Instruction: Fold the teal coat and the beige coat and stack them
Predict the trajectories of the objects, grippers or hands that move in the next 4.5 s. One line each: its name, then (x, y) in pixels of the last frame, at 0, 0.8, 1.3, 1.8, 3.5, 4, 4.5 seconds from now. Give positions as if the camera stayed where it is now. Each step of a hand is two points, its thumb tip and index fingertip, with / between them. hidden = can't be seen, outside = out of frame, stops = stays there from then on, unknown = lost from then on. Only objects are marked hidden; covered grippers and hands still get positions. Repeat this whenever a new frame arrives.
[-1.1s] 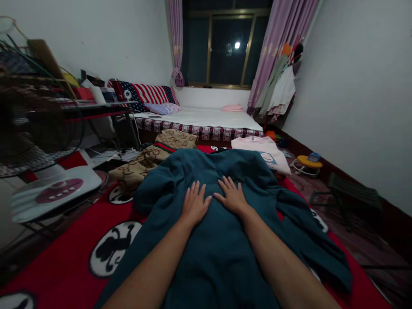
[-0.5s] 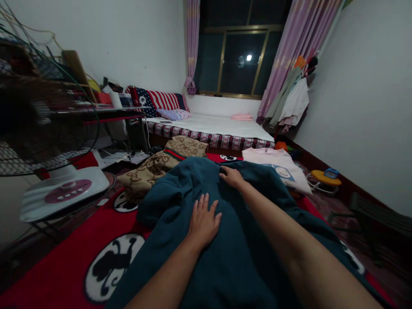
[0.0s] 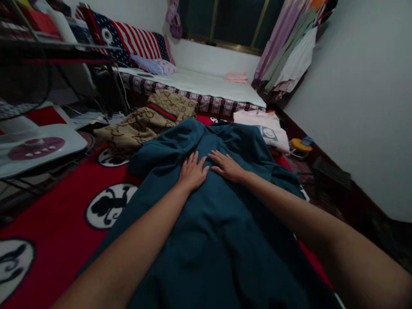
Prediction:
teal coat: (207, 193) (207, 193) (216, 199) (220, 189) (213, 155) (212, 158) (211, 159)
left hand: (208, 167)/(206, 157) (227, 235)/(231, 203) unknown
right hand: (213, 167)/(210, 154) (278, 222)/(276, 217) outside/(298, 308) (307, 219)/(304, 216) unknown

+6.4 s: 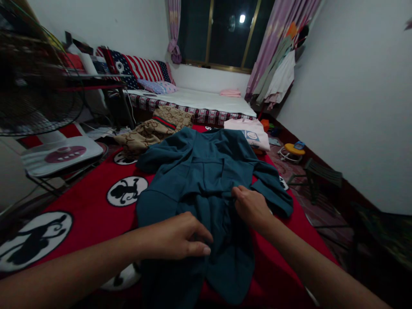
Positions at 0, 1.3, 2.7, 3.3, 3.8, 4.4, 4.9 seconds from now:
teal coat: (207, 187) (208, 195) (211, 186) (210, 193) (209, 195) stops
left hand: (211, 251)/(213, 248) (103, 213)/(104, 217) (202, 228)/(197, 232) (188, 220)/(196, 207) (153, 214)/(164, 200) (161, 230)/(169, 213) (135, 222)/(136, 225)
right hand: (240, 198)/(234, 195) (307, 221)/(300, 210) (250, 242)/(241, 241) (244, 201)/(241, 189) (278, 213)/(276, 213) (271, 221)/(263, 219) (279, 218)/(275, 226)

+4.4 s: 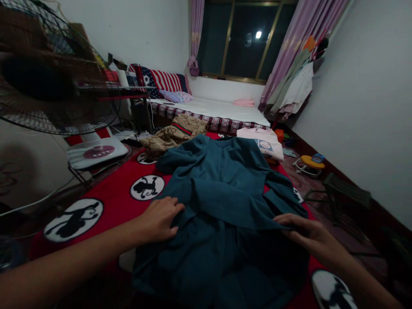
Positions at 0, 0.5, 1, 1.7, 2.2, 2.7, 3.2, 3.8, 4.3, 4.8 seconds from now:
teal coat: (220, 199) (220, 199) (219, 198) (221, 186) (212, 183) (213, 185) (226, 182) (221, 184) (222, 184) (227, 187)
left hand: (175, 226)/(183, 212) (158, 214)/(157, 217) (142, 229)/(151, 229) (209, 177)/(208, 167) (181, 156)/(186, 151) (165, 151)/(161, 150) (227, 156)/(229, 153) (207, 173)/(204, 161) (206, 174)/(212, 173) (204, 172)/(210, 173)
right hand: (282, 230)/(275, 228) (291, 228)/(287, 236) (281, 239)/(272, 238) (239, 176)/(242, 174) (218, 172)/(219, 166) (220, 173)/(219, 169) (238, 164)/(236, 163) (226, 162)/(225, 158) (209, 165)/(209, 156) (260, 162)/(269, 157)

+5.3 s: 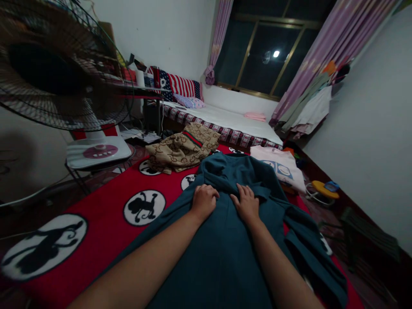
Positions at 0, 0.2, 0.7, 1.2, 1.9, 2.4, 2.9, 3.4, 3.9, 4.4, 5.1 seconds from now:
teal coat: (230, 216) (230, 216) (222, 224) (236, 231) (241, 216) (242, 205) (237, 200) (238, 199) (240, 201) (239, 200) (237, 199)
left hand: (213, 196)/(219, 199) (211, 195)/(219, 195) (150, 232)/(151, 223) (202, 254)/(199, 247) (234, 211)/(238, 201) (238, 219)/(235, 201) (237, 219)/(234, 201) (238, 218)/(236, 196) (238, 219)/(234, 201) stops
right hand: (233, 194)/(238, 184) (235, 193)/(238, 185) (232, 185)/(230, 182) (250, 173)/(246, 168) (249, 187)/(247, 179) (251, 164)/(245, 164) unknown

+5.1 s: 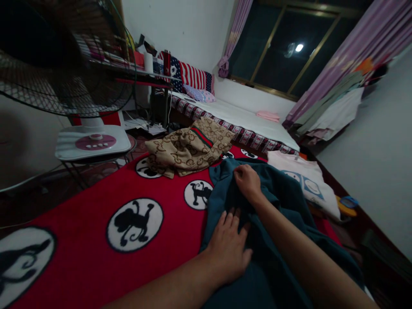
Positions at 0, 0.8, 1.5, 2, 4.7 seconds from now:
teal coat: (254, 221) (259, 243) (263, 250) (263, 250) (267, 255)
left hand: (256, 251)/(250, 224) (253, 250)/(249, 224) (251, 249)/(249, 221) (250, 249)/(248, 223) (241, 203)/(237, 193)
right hand: (236, 170)/(234, 168) (251, 183)/(245, 179) (351, 213)/(351, 212) (362, 252)/(361, 249) (395, 276)/(380, 258)

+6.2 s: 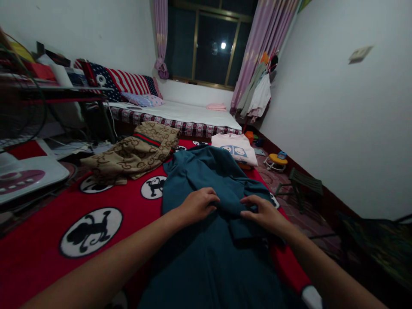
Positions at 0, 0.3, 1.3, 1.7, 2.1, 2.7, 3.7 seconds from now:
left hand: (216, 208)/(221, 204) (208, 206)/(214, 202) (188, 190)/(192, 191) (196, 195)/(185, 182) (181, 210)/(182, 194) (184, 191)/(184, 191) (192, 173)/(196, 173)
right hand: (242, 213)/(240, 203) (259, 238)/(235, 210) (242, 217)/(238, 231) (212, 246)/(208, 257) (215, 300)/(191, 265) (199, 211)/(196, 201) (201, 208)/(201, 197)

